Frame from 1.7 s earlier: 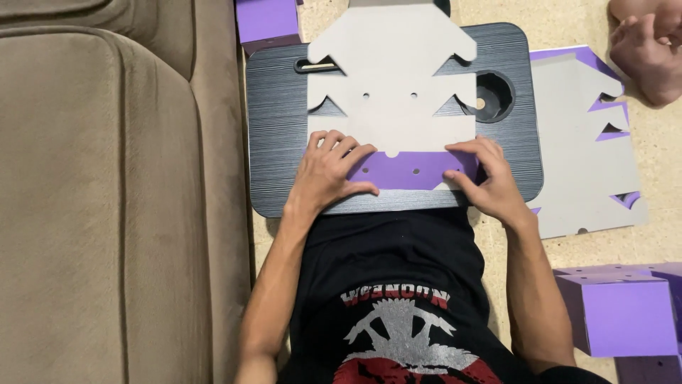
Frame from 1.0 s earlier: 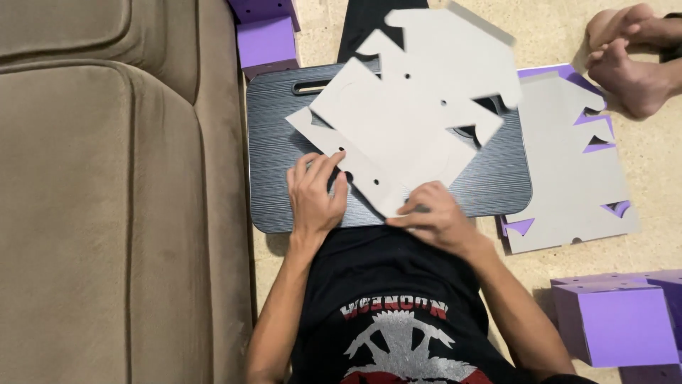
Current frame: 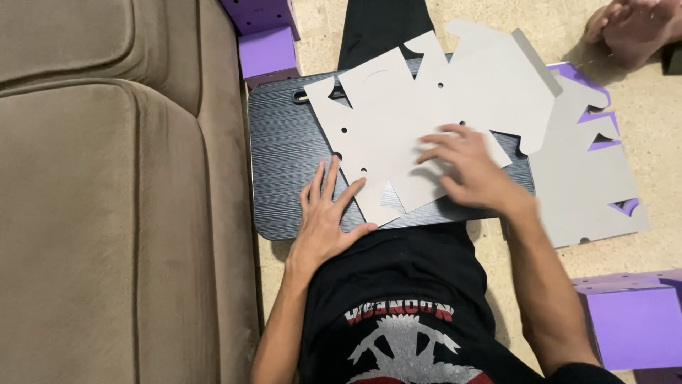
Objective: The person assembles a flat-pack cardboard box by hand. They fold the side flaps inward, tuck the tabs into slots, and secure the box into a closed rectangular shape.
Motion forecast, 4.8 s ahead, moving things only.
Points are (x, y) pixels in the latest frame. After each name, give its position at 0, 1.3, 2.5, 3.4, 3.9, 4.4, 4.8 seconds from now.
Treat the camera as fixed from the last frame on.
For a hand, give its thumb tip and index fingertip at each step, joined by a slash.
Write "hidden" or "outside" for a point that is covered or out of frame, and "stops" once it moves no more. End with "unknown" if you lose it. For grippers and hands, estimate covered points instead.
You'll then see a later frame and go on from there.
grey and purple cardboard box blank: (439, 110) (427, 137) stops
left hand: (379, 229)/(364, 181) (339, 235)/(329, 203) (345, 242)/(329, 206) (322, 181)/(315, 161) (319, 181)/(330, 164) (323, 186)/(327, 165) (317, 178)/(326, 159)
right hand: (442, 180)/(417, 164) (445, 201)/(434, 186) (340, 209)/(333, 165) (340, 204)/(333, 165) (340, 202)/(338, 155) (349, 206)/(336, 157) (346, 198)/(335, 150)

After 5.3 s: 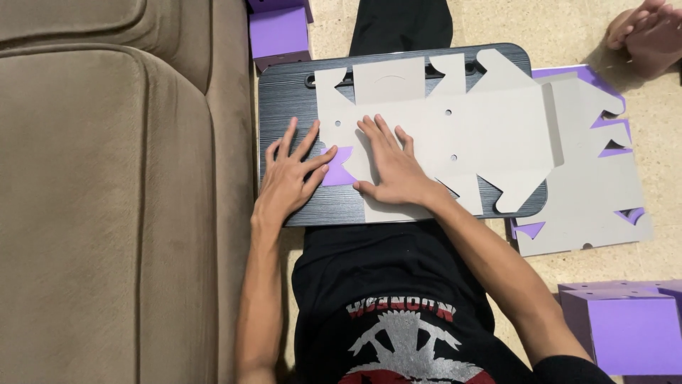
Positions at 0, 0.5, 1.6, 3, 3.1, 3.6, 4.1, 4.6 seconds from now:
left hand: (328, 167)/(340, 152) (329, 169)/(339, 153) (338, 187)/(338, 150) (336, 183)/(337, 150) (335, 183)/(337, 151) (325, 175)/(337, 153) (332, 179)/(339, 153) (330, 179)/(337, 155)
right hand: (353, 186)/(359, 124) (321, 187)/(326, 121) (340, 185)/(336, 122) (335, 185)/(339, 121) (336, 186)/(337, 123) (354, 182)/(342, 130) (338, 172)/(342, 120) (345, 188)/(341, 126)

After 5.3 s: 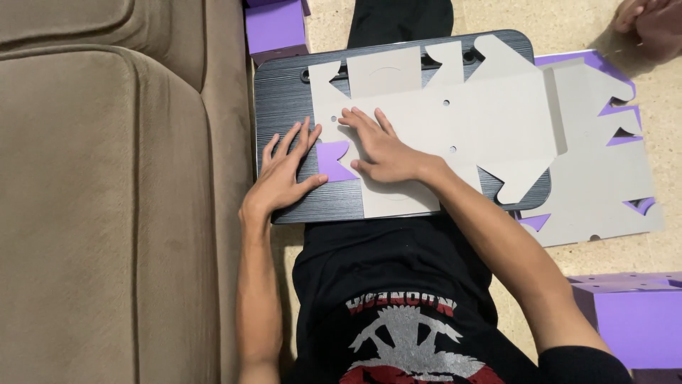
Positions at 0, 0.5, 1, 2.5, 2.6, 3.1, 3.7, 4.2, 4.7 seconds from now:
left hand: (331, 180)/(315, 123) (315, 114)/(323, 105) (325, 70)/(325, 63) (337, 132)/(337, 122) (352, 139)/(339, 124) (369, 170)/(332, 128) (364, 173)/(347, 133) (368, 177)/(348, 132) (365, 176)/(347, 144)
right hand: (349, 166)/(339, 121) (331, 179)/(336, 130) (333, 171)/(334, 132) (360, 139)/(354, 110) (361, 130)/(352, 103) (363, 86)/(366, 61) (349, 101)/(364, 54) (346, 106)/(361, 45) (316, 111)/(322, 52)

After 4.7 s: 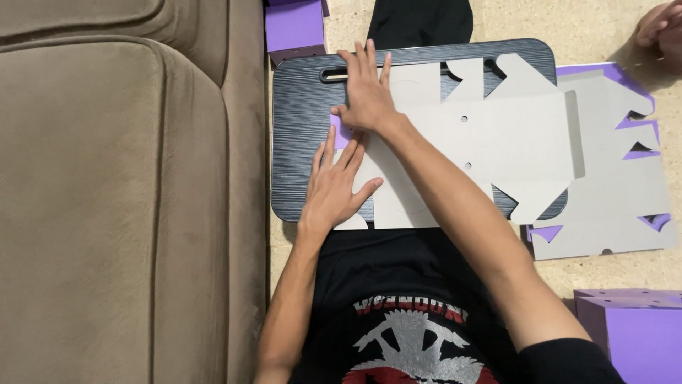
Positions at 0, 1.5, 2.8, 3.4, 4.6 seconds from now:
left hand: (379, 178)/(362, 146) (380, 174)/(360, 148) (378, 172)/(360, 141) (377, 172)/(361, 131) (371, 170)/(362, 132)
right hand: (332, 111)/(340, 52) (324, 112)/(328, 62) (326, 112)/(330, 62) (360, 112)/(360, 53) (352, 109)/(351, 52)

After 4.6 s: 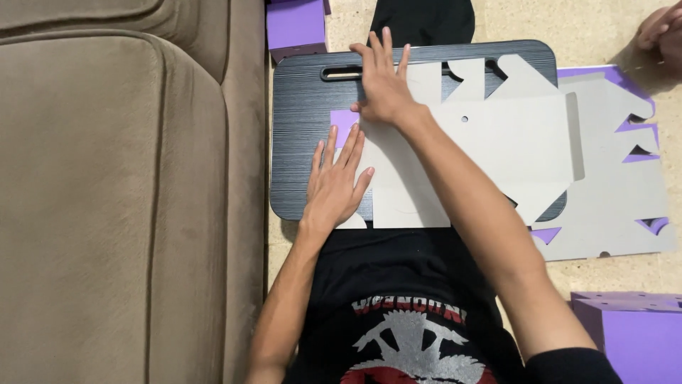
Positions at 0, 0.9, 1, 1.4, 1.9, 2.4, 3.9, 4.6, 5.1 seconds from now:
left hand: (371, 170)/(362, 132) (374, 171)/(363, 132) (374, 170)/(363, 131) (379, 187)/(385, 161) (383, 171)/(364, 129) (391, 236)/(402, 190) (403, 168)/(396, 173) (395, 162)/(397, 169) (404, 171)/(398, 174)
right hand: (352, 109)/(352, 51) (372, 123)/(367, 73) (387, 132)/(384, 86) (452, 214)/(449, 177) (458, 240)/(457, 202) (453, 229)/(454, 197) (463, 183)/(450, 172) (478, 172)/(467, 149) (465, 169)/(449, 143)

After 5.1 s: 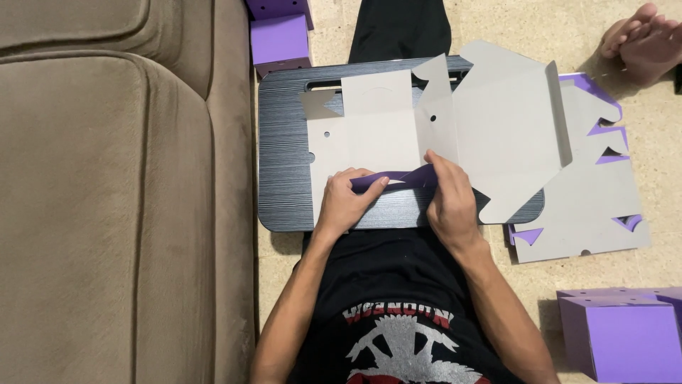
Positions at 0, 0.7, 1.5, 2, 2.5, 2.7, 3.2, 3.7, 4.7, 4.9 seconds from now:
left hand: (387, 179)/(382, 182) (379, 179)/(383, 180) (387, 186)/(385, 182) (390, 187)/(389, 183) (378, 185)/(365, 158) (311, 188)/(326, 167) (316, 227)/(319, 196) (330, 204)/(330, 203) (360, 183)/(362, 171) (365, 182)/(367, 169)
right hand: (446, 176)/(429, 150) (437, 173)/(423, 164) (408, 180)/(386, 178) (414, 186)/(403, 162) (416, 179)/(400, 173) (422, 175)/(410, 182) (416, 175)/(403, 177) (425, 178)/(402, 177) stops

